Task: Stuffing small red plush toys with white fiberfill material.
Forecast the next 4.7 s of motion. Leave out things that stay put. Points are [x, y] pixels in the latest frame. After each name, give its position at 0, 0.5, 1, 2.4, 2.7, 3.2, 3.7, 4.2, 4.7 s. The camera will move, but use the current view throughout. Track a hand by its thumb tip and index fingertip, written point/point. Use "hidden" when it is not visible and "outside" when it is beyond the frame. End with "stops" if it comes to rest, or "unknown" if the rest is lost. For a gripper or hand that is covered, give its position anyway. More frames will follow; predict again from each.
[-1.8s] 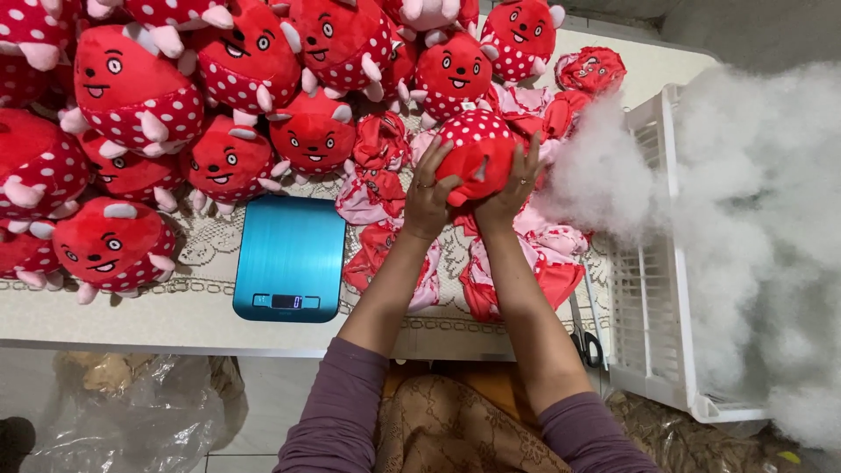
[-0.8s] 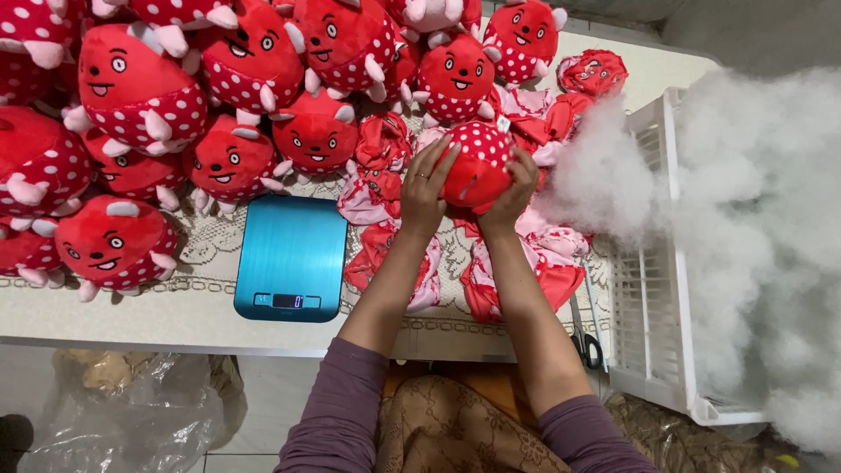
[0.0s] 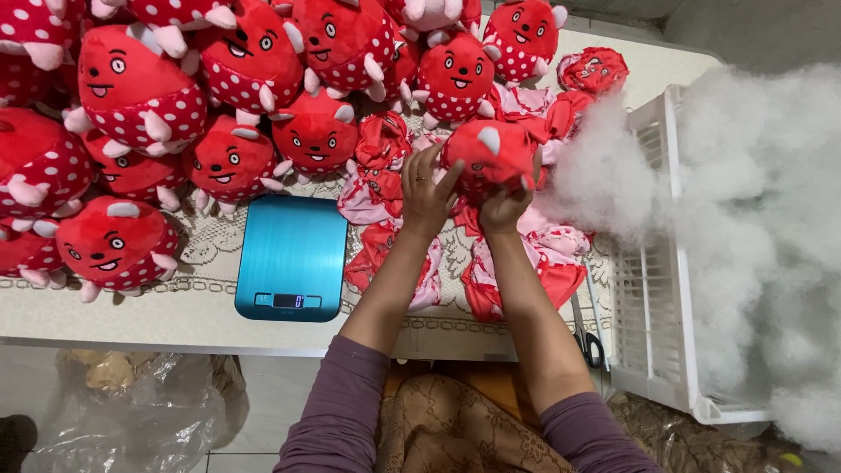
stuffed red polka-dot plush toy: [489, 158] [486, 137] [466, 140] [462, 139] [449, 133] [352, 143] [260, 190] [276, 217] [279, 229]
left hand: [459, 181]/[465, 161] [469, 181]/[459, 148] [448, 170]/[450, 164] [476, 189]/[456, 133] [453, 177]/[439, 128] [337, 170]/[338, 138] [241, 210]/[210, 179] [247, 235]/[245, 192] [248, 236]/[254, 202]
right hand: [505, 175]/[530, 157] [476, 175]/[521, 148] [451, 193]/[515, 149] [458, 187]/[504, 142] [459, 184]/[464, 128] [403, 144]/[398, 110] [297, 192]/[341, 155] [302, 191]/[302, 173] [310, 206]/[308, 198]

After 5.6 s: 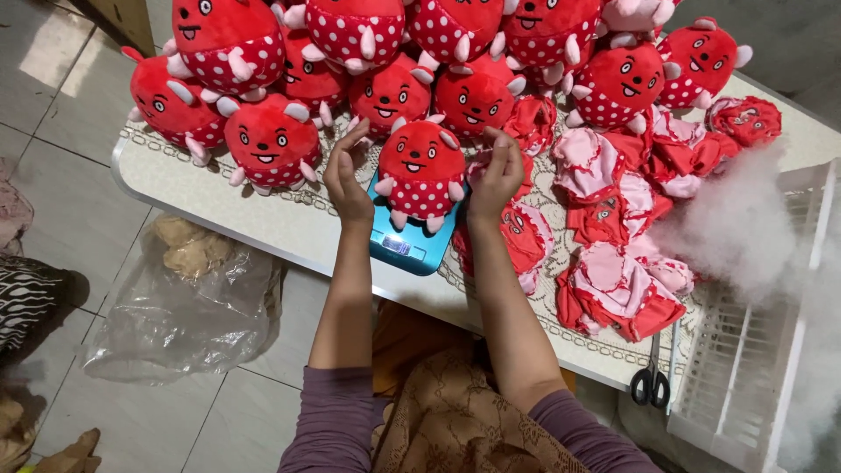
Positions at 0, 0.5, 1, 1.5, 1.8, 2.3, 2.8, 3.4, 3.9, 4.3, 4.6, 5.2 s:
stuffed red polka-dot plush toy: [420, 171] [420, 171] [420, 171] [444, 159] [525, 144] [692, 111] [720, 94] [706, 101] [693, 106] stops
unstuffed red and pink plush shell: [590, 162] [590, 162] [590, 162] [590, 162] [590, 162] [590, 162] [590, 162] [590, 162] [590, 162] [590, 162] [590, 171] [604, 183]
left hand: [339, 156]/[366, 131] [341, 155]/[365, 130] [345, 151]/[367, 129] [412, 146]/[425, 126] [525, 150]/[508, 107] [685, 104]/[678, 71] [696, 114]/[698, 73] [676, 124]/[689, 94] [645, 123]/[661, 102] [603, 165]/[615, 149] [591, 187]/[603, 170] [602, 176]/[582, 137]
right hand: [507, 138]/[490, 130] [510, 140]/[488, 122] [498, 144]/[484, 124] [458, 145]/[469, 123] [562, 131]/[563, 112] [689, 126]/[744, 122] [741, 122]/[774, 113] [711, 135]/[746, 107] [680, 130]/[711, 101] [621, 166]/[633, 147] [602, 184]/[628, 168] [626, 201]/[630, 190]

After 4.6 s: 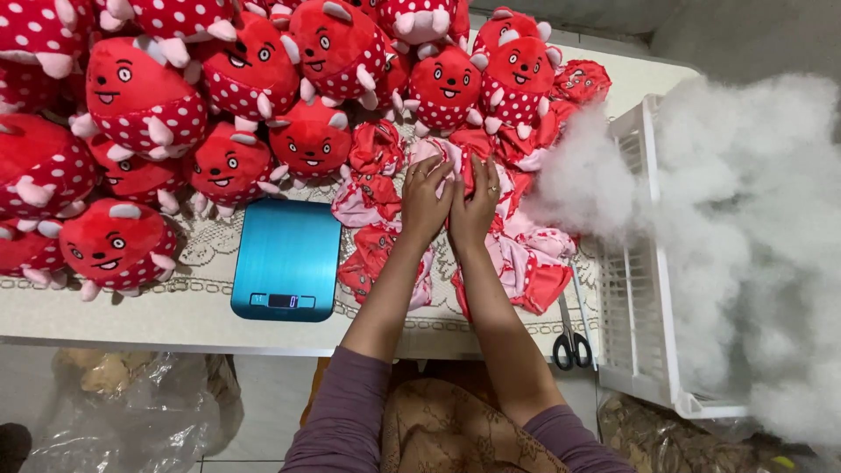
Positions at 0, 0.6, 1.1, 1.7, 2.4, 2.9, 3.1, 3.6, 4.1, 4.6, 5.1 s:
unstuffed red and pink plush shell: [447, 167] [458, 175] [449, 180] [437, 157] [454, 166] [440, 150] [436, 157] [457, 149] [445, 156] [463, 154] [457, 151]
left hand: [449, 181]/[453, 163] [442, 172]/[417, 142] [419, 169]/[421, 163] [434, 162]/[423, 162] [421, 156]/[442, 153] [425, 162]/[427, 154] [422, 158]/[417, 153] [441, 163]/[429, 145] [428, 160]/[430, 139] [448, 185]/[446, 137] [426, 173]/[432, 144]
right hand: [456, 176]/[472, 156] [481, 185]/[482, 174] [471, 186]/[472, 175] [445, 153]/[456, 153] [486, 169]/[478, 169] [484, 158]/[487, 148] [422, 187]/[449, 157] [477, 163]/[474, 160] [443, 181]/[440, 159] [484, 164]/[480, 150] [475, 175]/[492, 139]

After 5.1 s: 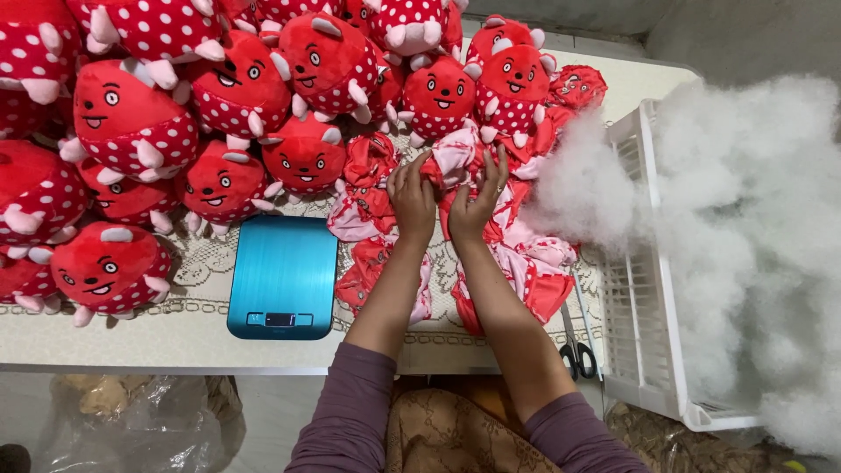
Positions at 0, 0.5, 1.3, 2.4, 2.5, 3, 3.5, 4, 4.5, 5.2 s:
left hand: [422, 183]/[427, 154] [407, 176]/[404, 139] [420, 181]/[431, 156] [419, 174]/[428, 182] [420, 175]/[431, 184] [428, 179]/[424, 183] [429, 177]/[439, 168] [427, 176]/[436, 173] [441, 180]/[453, 159] [433, 178]/[442, 178]
right hand: [471, 184]/[487, 148] [438, 190]/[436, 163] [454, 186]/[454, 159] [466, 191]/[466, 155] [454, 178]/[461, 154] [454, 174]/[465, 177] [451, 181]/[466, 168] [445, 179]/[453, 172] [459, 173]/[459, 148] [467, 183]/[464, 165]

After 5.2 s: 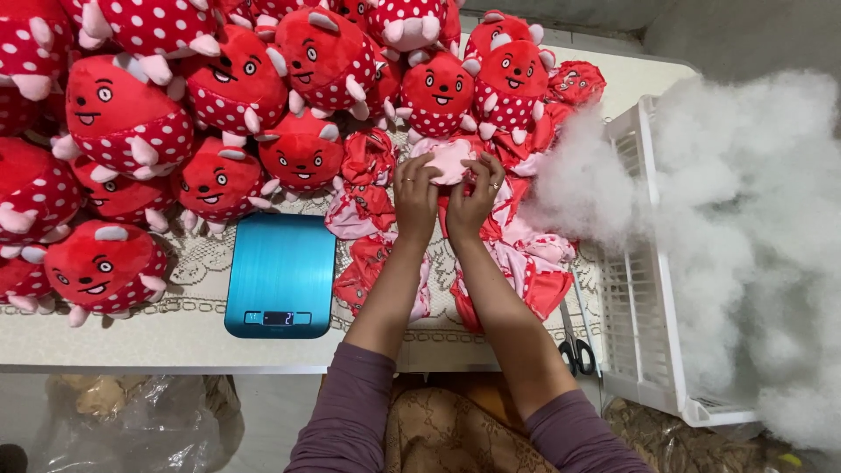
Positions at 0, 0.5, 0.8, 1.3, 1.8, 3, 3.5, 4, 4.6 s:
left hand: [432, 176]/[441, 176] [436, 176]/[443, 152] [432, 179]/[440, 145] [419, 171]/[426, 181] [429, 181]/[439, 171] [439, 173]/[439, 168] [435, 173]/[436, 174] [425, 175]/[425, 174] [424, 173]/[423, 149]
right hand: [466, 181]/[463, 163] [454, 182]/[480, 146] [467, 176]/[474, 148] [456, 178]/[456, 172] [466, 181]/[463, 181] [460, 173]/[461, 178] [465, 170]/[464, 175] [463, 172]/[471, 161] [458, 173]/[471, 159]

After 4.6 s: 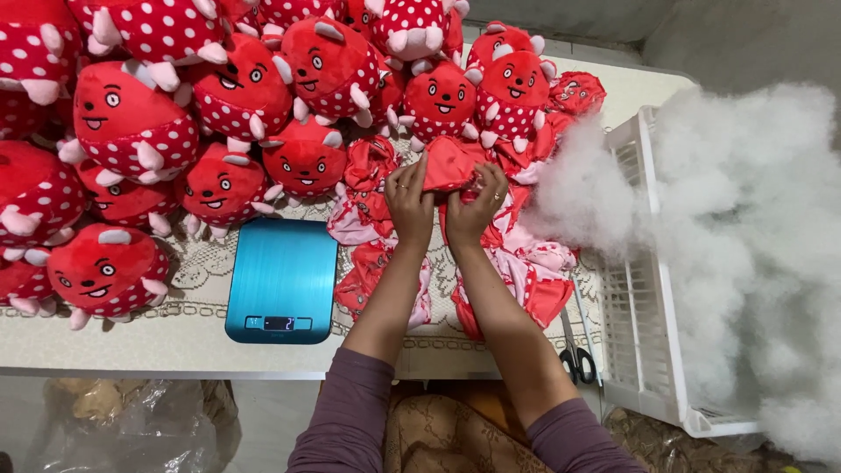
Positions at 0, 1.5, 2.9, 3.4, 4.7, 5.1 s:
unstuffed red and pink plush shell: [451, 166] [441, 183] [455, 188] [437, 188] [440, 184] [426, 182]
left hand: [426, 179]/[426, 156] [429, 191]/[436, 168] [460, 193]/[459, 186] [424, 184]/[422, 176] [432, 182]/[432, 180] [416, 185]/[411, 170]
right hand: [460, 180]/[473, 166] [433, 198]/[435, 196] [471, 179]/[474, 177] [433, 193]/[442, 191] [442, 183]/[447, 191] [429, 195]/[437, 192]

